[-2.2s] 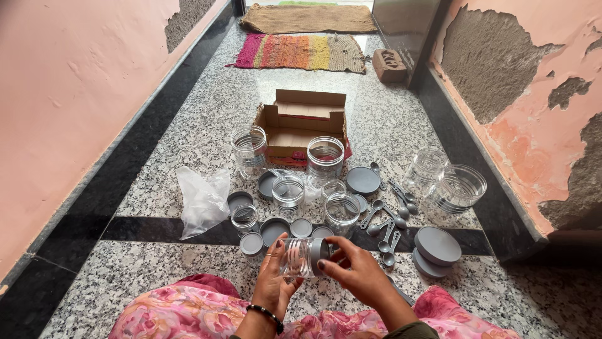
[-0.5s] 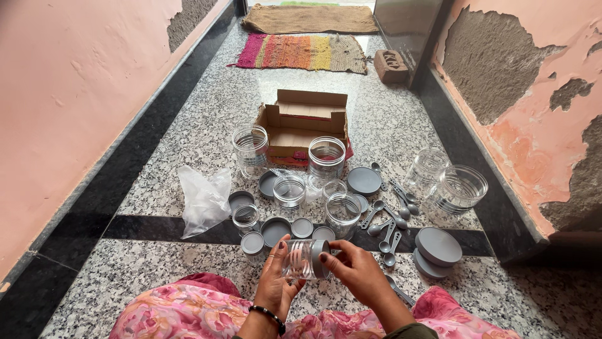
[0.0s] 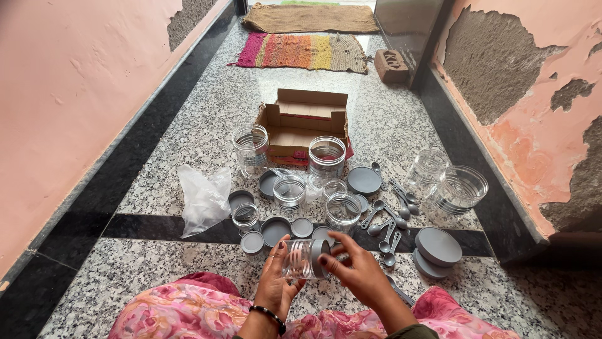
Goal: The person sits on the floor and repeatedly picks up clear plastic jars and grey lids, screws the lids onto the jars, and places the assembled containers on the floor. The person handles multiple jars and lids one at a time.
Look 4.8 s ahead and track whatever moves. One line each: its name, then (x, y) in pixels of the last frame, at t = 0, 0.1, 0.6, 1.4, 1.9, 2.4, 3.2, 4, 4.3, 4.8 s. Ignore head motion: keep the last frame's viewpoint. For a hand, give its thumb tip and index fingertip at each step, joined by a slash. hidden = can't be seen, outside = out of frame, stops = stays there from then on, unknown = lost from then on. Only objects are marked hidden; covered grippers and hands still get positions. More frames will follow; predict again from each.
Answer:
small clear plastic jar: (297, 259) (297, 258) (298, 259) (296, 258) (299, 261) (298, 260) (318, 255) (334, 272) (331, 269) (334, 264)
small grey lid: (320, 258) (321, 257) (320, 258) (319, 256) (321, 261) (321, 259) (342, 249) (335, 262) (333, 257) (335, 250)
left hand: (280, 243)/(288, 237) (280, 243)/(288, 237) (280, 243)/(289, 236) (280, 242)/(288, 235) (282, 245)/(290, 238) (282, 244)/(290, 237) (293, 245)/(283, 235) (270, 268)/(262, 245) (272, 270)/(263, 246) (278, 270)/(275, 248)
right hand: (323, 258)/(330, 233) (317, 272)/(325, 232) (316, 261)/(326, 240) (317, 262)/(322, 237) (318, 259)/(327, 245) (321, 256)/(328, 244) (339, 258)/(345, 230) (334, 277)/(338, 244) (330, 272)/(337, 240) (343, 261)/(354, 230)

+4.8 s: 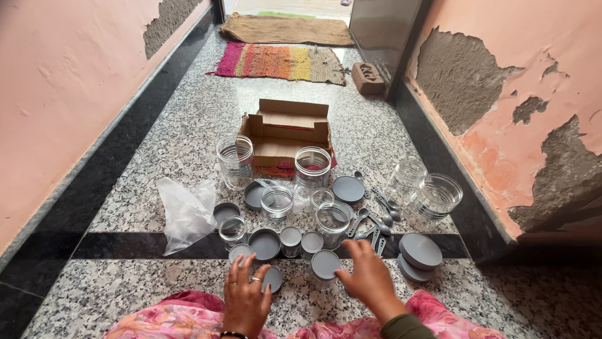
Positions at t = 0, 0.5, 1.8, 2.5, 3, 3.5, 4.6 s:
small clear plastic jar: (323, 201) (323, 201) (323, 201) (323, 201) (314, 202) (325, 190) (295, 275)
small grey lid: (345, 211) (345, 211) (392, 209) (328, 182) (317, 189) (334, 178) (323, 264)
left hand: (268, 286)/(265, 263) (270, 287)/(269, 268) (272, 288)/(273, 271) (274, 286)/(273, 270) (275, 284)/(274, 269) (275, 283)/(273, 266) (280, 264)/(283, 258)
right hand: (334, 274)/(344, 242) (368, 230)/(370, 220) (393, 205)/(392, 196) (324, 191)/(330, 173) (310, 198)/(325, 186) (326, 188)/(341, 175) (314, 282)/(316, 247)

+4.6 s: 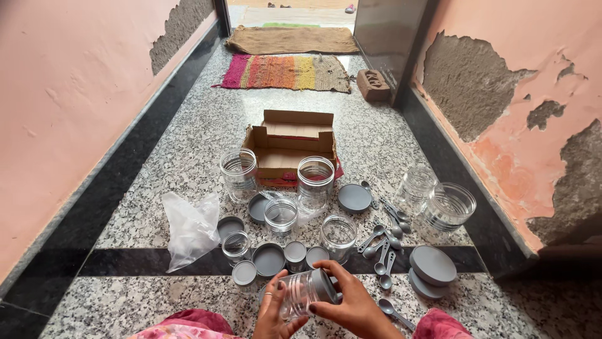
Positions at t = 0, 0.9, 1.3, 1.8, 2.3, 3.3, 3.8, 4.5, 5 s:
small grey lid: (323, 286) (317, 294) (315, 296) (314, 291) stops
left hand: (279, 283)/(283, 276) (271, 284)/(281, 282) (270, 283)/(282, 280) (270, 281)/(281, 277) stops
right hand: (313, 307)/(316, 266) (322, 313)/(312, 276) (314, 304)/(317, 279) (318, 298)/(320, 272) (316, 310)/(318, 260) (315, 300)/(321, 277) (317, 304)/(321, 261) (314, 302)/(321, 264) (318, 312)/(316, 263)

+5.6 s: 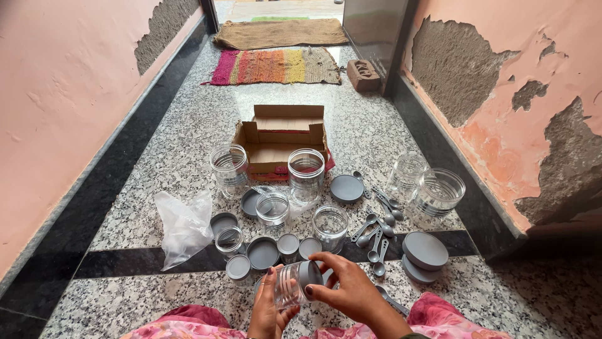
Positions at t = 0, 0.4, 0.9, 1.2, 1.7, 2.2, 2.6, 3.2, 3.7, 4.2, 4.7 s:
small clear plastic jar: (288, 285) (303, 270) (355, 248) (348, 261) (349, 261) (354, 258) stops
small grey lid: (310, 280) (328, 260) (368, 238) (352, 248) (352, 246) stops
large grey lid: (425, 250) (425, 250) (425, 250) (425, 250) (425, 250) (422, 249) (422, 247) (365, 226) (313, 263) (315, 260) (320, 250)
left hand: (268, 269)/(281, 268) (276, 264)/(276, 261) (250, 283)/(241, 261) (247, 285)/(235, 265) (249, 285)/(236, 266) stops
right hand: (309, 292)/(310, 258) (326, 276)/(326, 244) (366, 254)/(371, 223) (352, 260)/(354, 235) (350, 259)/(353, 233) (405, 242)/(421, 225) (403, 250)/(426, 223) (356, 243)/(374, 201) (311, 290)/(304, 240) (314, 285)/(306, 242) (313, 273)/(315, 230)

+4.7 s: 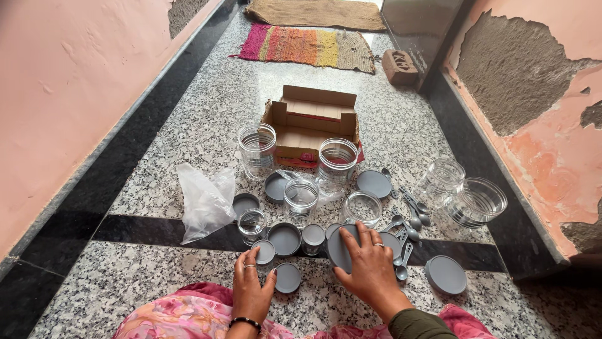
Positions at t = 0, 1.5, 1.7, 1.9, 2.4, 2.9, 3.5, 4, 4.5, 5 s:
large grey lid: (350, 249) (429, 237) (433, 259) stops
tall clear plastic jar: (439, 182) (439, 182) (439, 182) (439, 182) (439, 182) (441, 178) (432, 167) (354, 250) (327, 266) (314, 263)
left hand: (273, 272)/(256, 247) (271, 272)/(255, 247) (271, 272)/(255, 247) (270, 272)/(254, 248) (272, 274)/(256, 249) (273, 272)/(258, 245) (272, 273)/(256, 245) (293, 261)/(279, 244) (286, 259)/(291, 250) (279, 259)/(287, 251)
right hand: (338, 270)/(344, 226) (415, 240)/(440, 214) (414, 263)/(439, 231) (414, 275)/(431, 241) (410, 235)/(427, 221) (422, 188)/(432, 176) (416, 184)/(424, 177) (367, 266)/(369, 265) (368, 255)/(367, 258) (423, 277)/(425, 238)

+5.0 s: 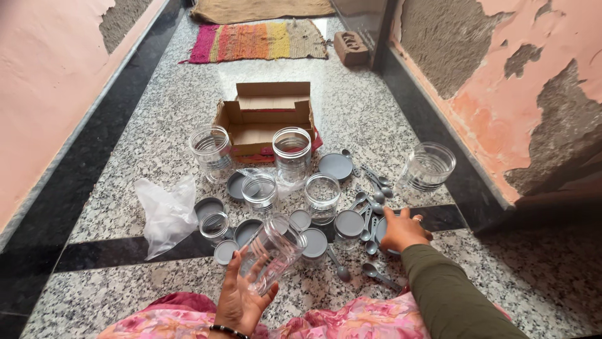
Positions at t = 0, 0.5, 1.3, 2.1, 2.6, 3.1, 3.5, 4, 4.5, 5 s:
large grey lid: (395, 232) (369, 214) (370, 227) (363, 212) (362, 218) stops
medium grey lid: (410, 246) (410, 246) (410, 246) (410, 246) (404, 246) (326, 241) (317, 255) (317, 259) (314, 261) (310, 259)
tall clear plastic jar: (270, 253) (271, 259) (277, 266) (278, 265) (282, 265) (292, 267) (287, 268) (287, 271) (286, 272) (281, 269)
left hand: (236, 256)/(249, 247) (240, 257)/(241, 253) (244, 260)/(248, 255) (241, 263)/(247, 258) (243, 259)/(250, 256) (258, 260)/(263, 253) stops
right hand: (386, 248)/(385, 211) (359, 218)/(375, 183) (363, 231)/(369, 194) (363, 228)/(368, 194) (392, 251)/(403, 225) (333, 248)/(329, 209) (327, 262)/(316, 219) (326, 266)/(314, 222) (323, 266)/(314, 226) (316, 271)/(310, 218)

